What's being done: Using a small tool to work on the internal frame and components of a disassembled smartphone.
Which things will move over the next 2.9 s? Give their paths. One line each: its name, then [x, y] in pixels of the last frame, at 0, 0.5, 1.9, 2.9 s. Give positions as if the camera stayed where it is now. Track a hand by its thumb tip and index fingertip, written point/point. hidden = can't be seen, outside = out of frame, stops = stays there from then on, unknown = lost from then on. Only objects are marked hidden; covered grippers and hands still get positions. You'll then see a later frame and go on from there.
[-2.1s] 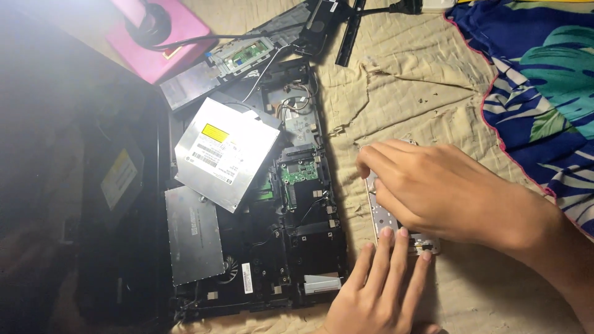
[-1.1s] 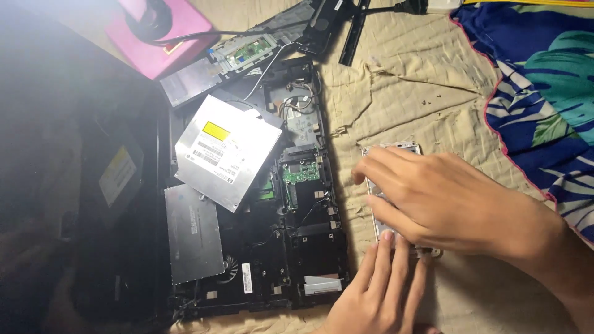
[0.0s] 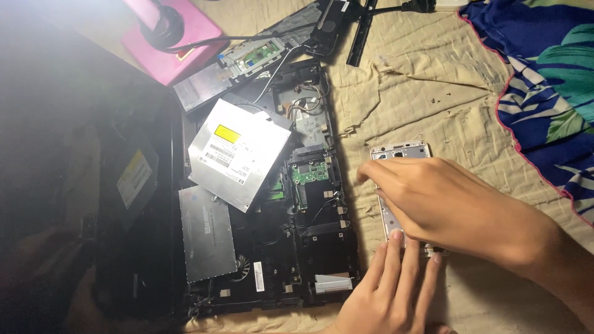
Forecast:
small white screwdriver: hidden [427, 145] [493, 104] [455, 190]
left hand: [454, 328]/[436, 256] [459, 330]/[439, 256] [388, 204]/[386, 204] [395, 204]/[391, 206]
right hand: [392, 193]/[361, 175] [415, 158]/[399, 152] [491, 95]/[493, 93] [457, 178]/[445, 183]

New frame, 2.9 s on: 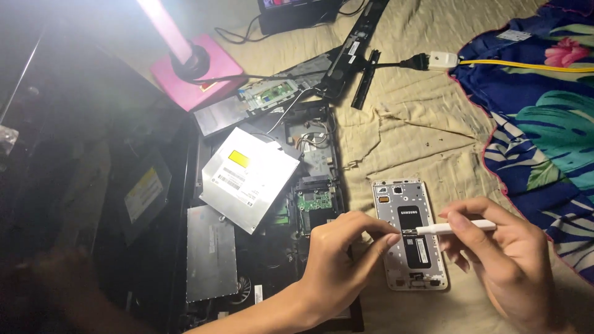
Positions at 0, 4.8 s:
left hand: [398, 237]/[394, 238] [385, 239]/[384, 242]
right hand: [453, 217]/[441, 220] outside/[566, 150]

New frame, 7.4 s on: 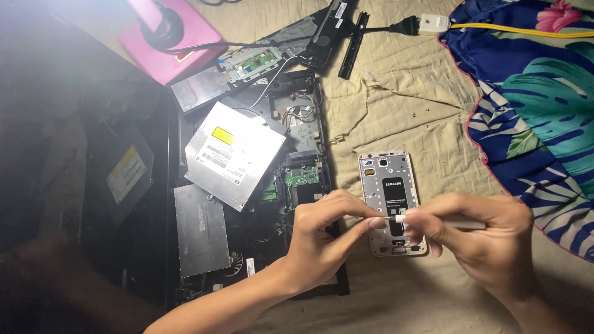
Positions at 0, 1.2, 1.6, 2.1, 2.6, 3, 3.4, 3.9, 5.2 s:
small white screwdriver: [441, 222] [431, 238] [431, 231] [397, 201] [387, 204] [385, 204] [386, 205] [410, 196] [407, 201]
left hand: [381, 222]/[380, 220] [383, 234]/[383, 232] [393, 256]/[384, 198] [364, 231]/[357, 181] [393, 247]/[353, 181] [391, 246]/[352, 182] [392, 249]/[353, 181] [394, 247]/[353, 184] [366, 212]/[356, 211]
right hand: [411, 220]/[411, 224] [400, 239]/[411, 233] [398, 228]/[411, 227] [372, 195]/[396, 202] [367, 193]/[397, 206] [364, 195]/[397, 206] [365, 196]/[395, 206] [381, 180]/[394, 197] [380, 185]/[396, 199]

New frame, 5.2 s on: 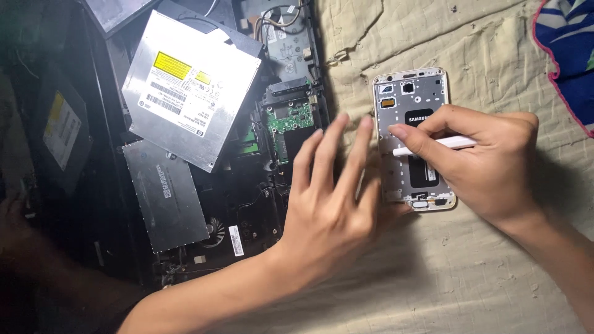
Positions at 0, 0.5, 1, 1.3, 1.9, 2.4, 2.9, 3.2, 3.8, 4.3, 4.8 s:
left hand: [377, 167]/[363, 164] [413, 200]/[380, 162] [414, 202]/[381, 163] [413, 203]/[380, 164] [411, 201]/[379, 165] [412, 204]/[379, 165] [413, 202]/[380, 165] [412, 203]/[380, 164] [412, 202]/[379, 164] [412, 207]/[370, 177] [413, 207]/[376, 165]
right hand: [396, 124]/[419, 143] [394, 129]/[418, 143] [394, 131]/[419, 144] [395, 131]/[417, 143] [396, 126]/[419, 141] [396, 125]/[418, 137] [393, 130]/[417, 141] [393, 132]/[417, 139] [390, 132]/[416, 143] [371, 159]/[416, 164] [384, 164]/[384, 145]

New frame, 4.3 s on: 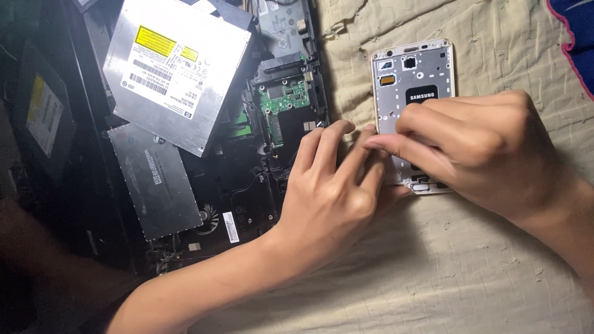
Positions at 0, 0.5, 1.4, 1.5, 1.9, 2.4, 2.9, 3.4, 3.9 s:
left hand: [415, 188]/[371, 158] [416, 188]/[377, 145] [414, 173]/[376, 151] [407, 170]/[375, 151] [375, 159]/[370, 146] [378, 167]/[374, 161] [403, 186]/[372, 158] [386, 164]/[371, 161] [382, 163]/[372, 166]
right hand: [371, 139]/[419, 143] [385, 144]/[385, 124] [383, 139]/[399, 135] [378, 138]/[391, 128] [388, 140]/[400, 132] [407, 150]/[409, 137] [407, 152]/[385, 133] [412, 152]/[400, 141] [382, 139]/[397, 130]

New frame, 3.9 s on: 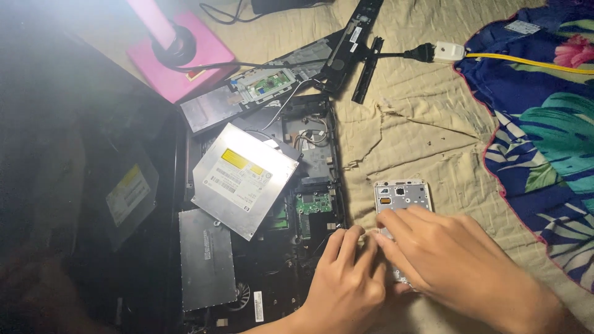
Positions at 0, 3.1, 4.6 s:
left hand: [380, 259]/[372, 261] [401, 269]/[381, 242] [408, 297]/[396, 232]

